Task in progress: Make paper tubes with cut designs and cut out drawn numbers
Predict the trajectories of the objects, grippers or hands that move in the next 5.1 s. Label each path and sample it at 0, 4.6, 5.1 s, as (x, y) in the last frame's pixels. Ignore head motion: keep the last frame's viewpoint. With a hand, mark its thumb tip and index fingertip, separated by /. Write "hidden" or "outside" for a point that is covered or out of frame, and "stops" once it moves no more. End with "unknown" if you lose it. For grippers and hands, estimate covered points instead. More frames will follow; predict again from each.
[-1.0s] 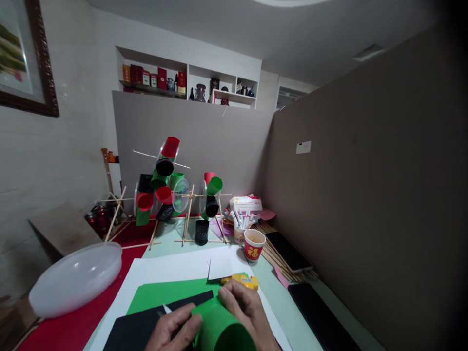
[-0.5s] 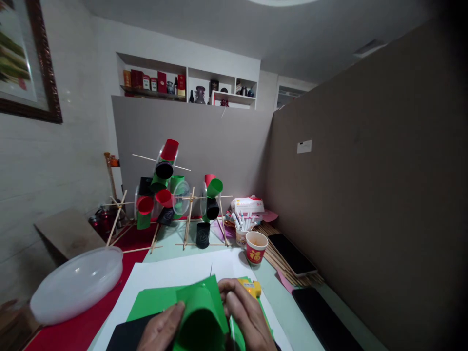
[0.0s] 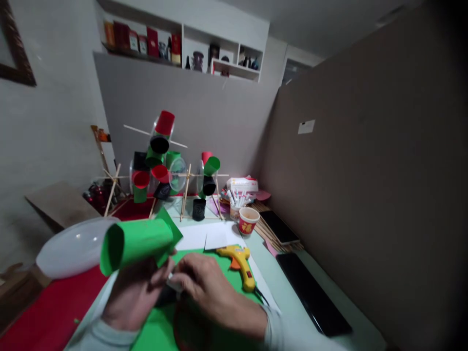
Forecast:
red-handled scissors: (178, 297) (224, 281) (224, 283)
right hand: (168, 277)/(177, 288) (226, 291)/(220, 291) (231, 293)/(221, 291)

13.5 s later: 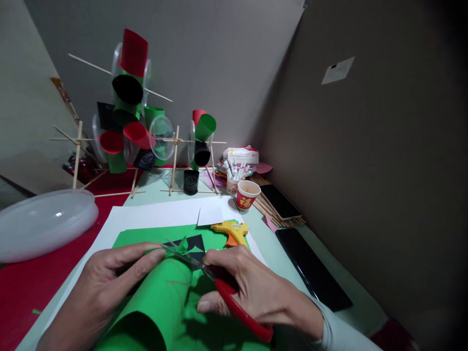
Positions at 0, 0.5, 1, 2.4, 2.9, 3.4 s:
green paper tube with flat base: (152, 304) (148, 308) (136, 313) hidden hidden (148, 284)
red-handled scissors: (215, 277) (217, 281) (218, 288) (221, 271) stops
left hand: (164, 251)/(165, 249) (162, 257)/(159, 253) (157, 257)/(154, 253) unknown
right hand: (192, 314)/(222, 287) (195, 307)/(221, 292) (200, 304)/(222, 297) (194, 305)/(222, 278) (191, 307)/(222, 277) (189, 305)/(227, 276)

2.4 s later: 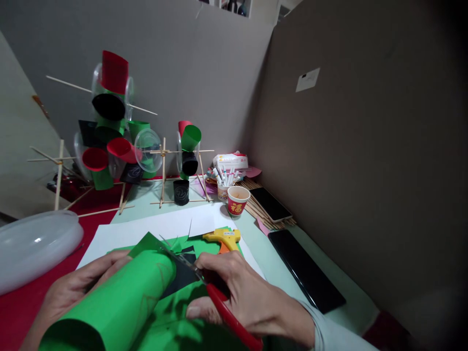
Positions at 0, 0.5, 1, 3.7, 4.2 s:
red-handled scissors: (209, 284) (210, 284) (209, 284) (201, 298) (202, 295)
right hand: (180, 324)/(211, 291) (176, 327)/(211, 290) (175, 326)/(215, 289) (181, 330)/(210, 309) (181, 331)/(211, 309)

